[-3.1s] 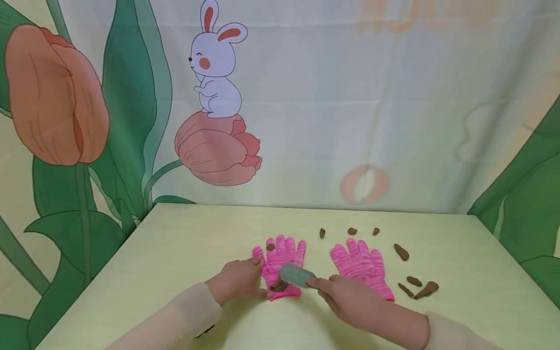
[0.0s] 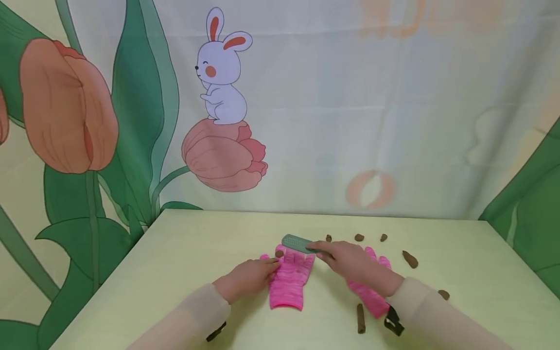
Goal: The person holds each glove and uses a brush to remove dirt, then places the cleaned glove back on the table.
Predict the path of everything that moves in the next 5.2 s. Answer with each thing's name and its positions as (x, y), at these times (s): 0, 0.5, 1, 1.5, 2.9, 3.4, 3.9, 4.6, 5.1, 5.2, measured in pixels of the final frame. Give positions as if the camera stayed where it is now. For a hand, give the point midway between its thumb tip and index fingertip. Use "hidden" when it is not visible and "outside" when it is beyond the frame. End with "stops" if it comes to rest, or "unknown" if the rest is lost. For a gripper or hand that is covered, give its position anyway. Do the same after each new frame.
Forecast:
green cleaning brush: (302, 245) (290, 252) (293, 245) (295, 242) (324, 240) (343, 245) (355, 252) (368, 256) stops
pink knit glove: (290, 275) (289, 276) (291, 272) (291, 273) (291, 271) (290, 268) (289, 265) (292, 249) (285, 252) (288, 243)
small oblong brown dirt lump: hidden hidden hidden hidden hidden hidden hidden hidden (283, 238) (283, 226)
left hand: (271, 261) (271, 262) (272, 262) (272, 263) (281, 284) (289, 287) (295, 276) (281, 242) (273, 222) (272, 217)
right hand: (302, 244) (294, 246) (296, 241) (296, 239) (322, 238) (339, 243) (350, 247) (361, 252) stops

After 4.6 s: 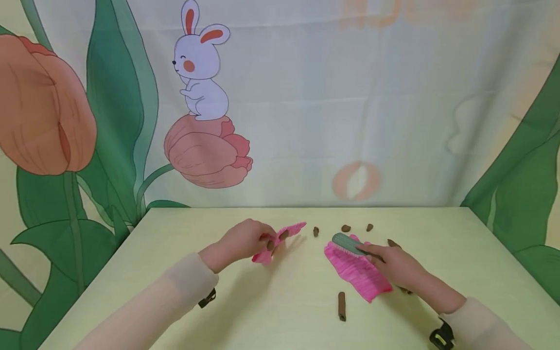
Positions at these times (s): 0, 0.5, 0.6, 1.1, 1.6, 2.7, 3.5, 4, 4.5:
green cleaning brush: (353, 246) (352, 245) (352, 245) (349, 243) (342, 241) (304, 261) (287, 277) (304, 290) (318, 285)
pink knit glove: (278, 242) (272, 245) (274, 236) (266, 274) (283, 268) stops
small oblong brown dirt lump: hidden (268, 232) (269, 221) (259, 288) (276, 284) (280, 287) (280, 287) (282, 288) (284, 290)
large brown dirt lump: hidden hidden hidden (270, 277) (288, 269) (291, 273) stops
medium brown dirt lump: hidden hidden hidden (253, 272) (272, 264) stops
left hand: (268, 236) (259, 216) (258, 211) (248, 277) (265, 276) (264, 266) stops
right hand: (346, 243) (346, 243) (346, 242) (343, 240) (339, 239) (304, 257) (291, 273) (306, 285) (315, 280)

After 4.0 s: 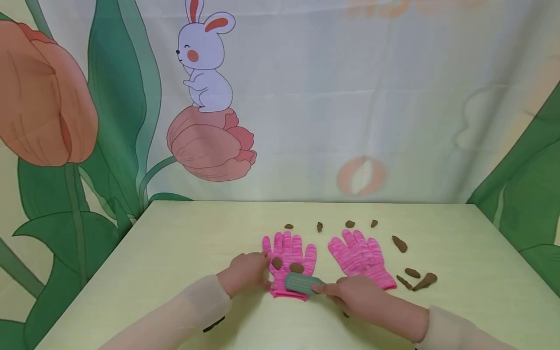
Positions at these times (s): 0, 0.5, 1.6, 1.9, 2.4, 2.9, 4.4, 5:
green cleaning brush: (307, 285) (321, 281) (332, 288) (327, 265) (305, 265) (325, 261) (313, 271) (300, 255)
small oblong brown dirt lump: (285, 283) (287, 285) (308, 293) (326, 294) stops
right hand: (309, 280) (319, 275) (331, 286) (327, 265) (304, 262) (322, 261) (314, 269) (305, 258)

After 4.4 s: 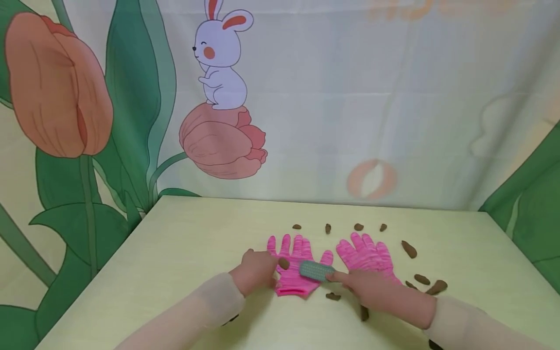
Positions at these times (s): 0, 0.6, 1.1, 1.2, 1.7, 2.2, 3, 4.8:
green cleaning brush: (320, 272) (308, 256) (342, 256) (349, 256) (314, 270) (337, 248) (356, 254) hidden
right hand: (322, 271) (313, 259) unknown

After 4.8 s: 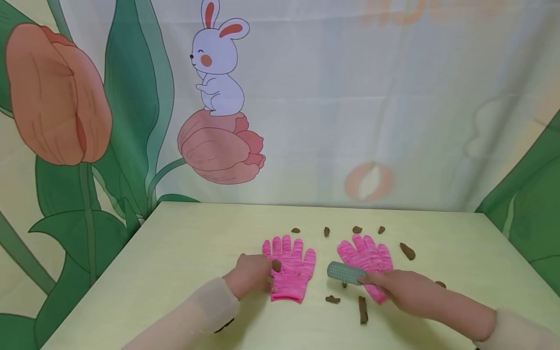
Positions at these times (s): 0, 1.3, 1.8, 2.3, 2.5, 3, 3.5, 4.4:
green cleaning brush: hidden (298, 250) (309, 275) (287, 264) (297, 275) (292, 262) (299, 257) (293, 271)
medium brown dirt lump: (276, 265) (276, 265) (287, 268) (285, 268) (284, 268) (282, 269) (284, 270) hidden

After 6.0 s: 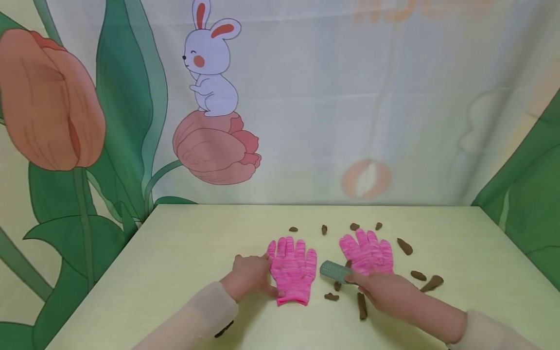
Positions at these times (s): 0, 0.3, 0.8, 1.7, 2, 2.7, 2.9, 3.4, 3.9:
green cleaning brush: (340, 273) (367, 276) (347, 258) (435, 280) (436, 282) (430, 289) (425, 280) (404, 264) hidden
pink knit glove: (369, 261) (369, 261) (369, 261) (369, 261) (377, 267) (355, 264) (352, 269) stops
large brown dirt lump: (348, 264) (347, 277) (366, 305) stops
medium brown dirt lump: (338, 285) (363, 308) stops
left hand: (271, 265) (272, 264) (272, 264) (302, 256) (349, 265) (331, 260) (326, 264) (313, 250) unknown
right hand: (339, 275) (361, 276) (341, 257) (425, 283) (428, 281) (421, 285) (414, 280) (390, 267) unknown

